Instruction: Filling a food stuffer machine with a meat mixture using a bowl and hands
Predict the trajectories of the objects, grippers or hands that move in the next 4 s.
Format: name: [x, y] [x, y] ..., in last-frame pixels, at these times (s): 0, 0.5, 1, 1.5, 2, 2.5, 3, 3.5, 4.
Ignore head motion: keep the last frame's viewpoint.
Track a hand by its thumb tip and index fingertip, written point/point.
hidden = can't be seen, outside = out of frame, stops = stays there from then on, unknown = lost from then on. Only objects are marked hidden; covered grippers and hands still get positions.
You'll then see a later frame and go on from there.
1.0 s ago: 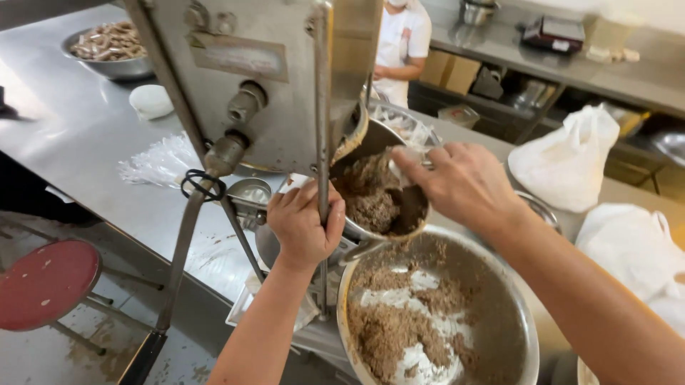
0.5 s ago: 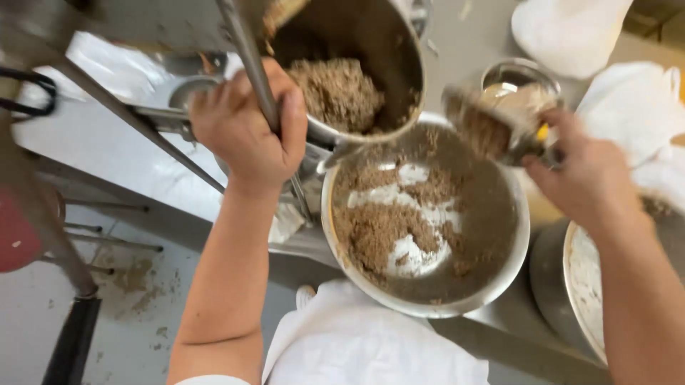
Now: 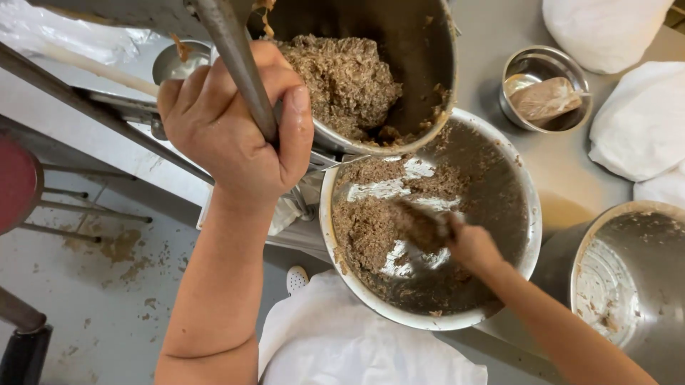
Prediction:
metal scoop: [425, 227] [384, 257] [486, 192] [322, 29] outside [471, 189] [379, 243] [412, 205] [406, 47]
left hand: [287, 85]/[299, 90] [279, 87]/[295, 97] [277, 95]/[295, 98] [296, 94]/[290, 90] [283, 96]/[292, 87] [294, 83]/[308, 88] [290, 80]/[305, 90] [288, 91]/[304, 93] [306, 89]/[297, 88]
right hand: [451, 240]/[448, 218] [396, 271]/[385, 247] [520, 216]/[500, 185] [362, 49]/[341, 25] [552, 42]/outside [500, 210]/[498, 186] [392, 261]/[393, 237] [440, 235]/[427, 206] [496, 65]/[466, 15]

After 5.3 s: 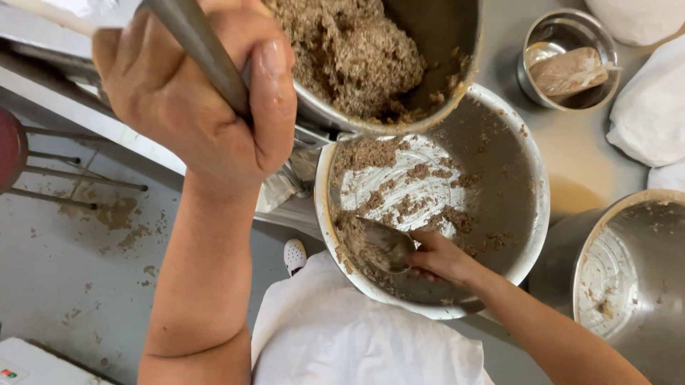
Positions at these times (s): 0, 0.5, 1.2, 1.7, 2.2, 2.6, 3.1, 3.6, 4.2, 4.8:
metal scoop: [382, 246] [422, 160] [373, 203] [544, 8] outside [410, 200] [376, 218] stops
left hand: [253, 45]/[279, 66] [252, 44]/[282, 60] [254, 49]/[283, 56] [285, 55]/[287, 54] [290, 57]/[287, 45] [291, 61]/[289, 56] [289, 51]/[286, 53] [290, 55]/[289, 53] [295, 63]/[287, 45] [295, 62]/[289, 52]
right hand: [406, 259]/[397, 244] [436, 179]/[443, 151] [396, 225]/[387, 214] [538, 85]/[563, 10] [586, 53]/outside [432, 203]/[434, 181] [475, 70]/[492, 30] [415, 153]/[416, 131] [384, 126]/[377, 120] [366, 164]/[371, 138]

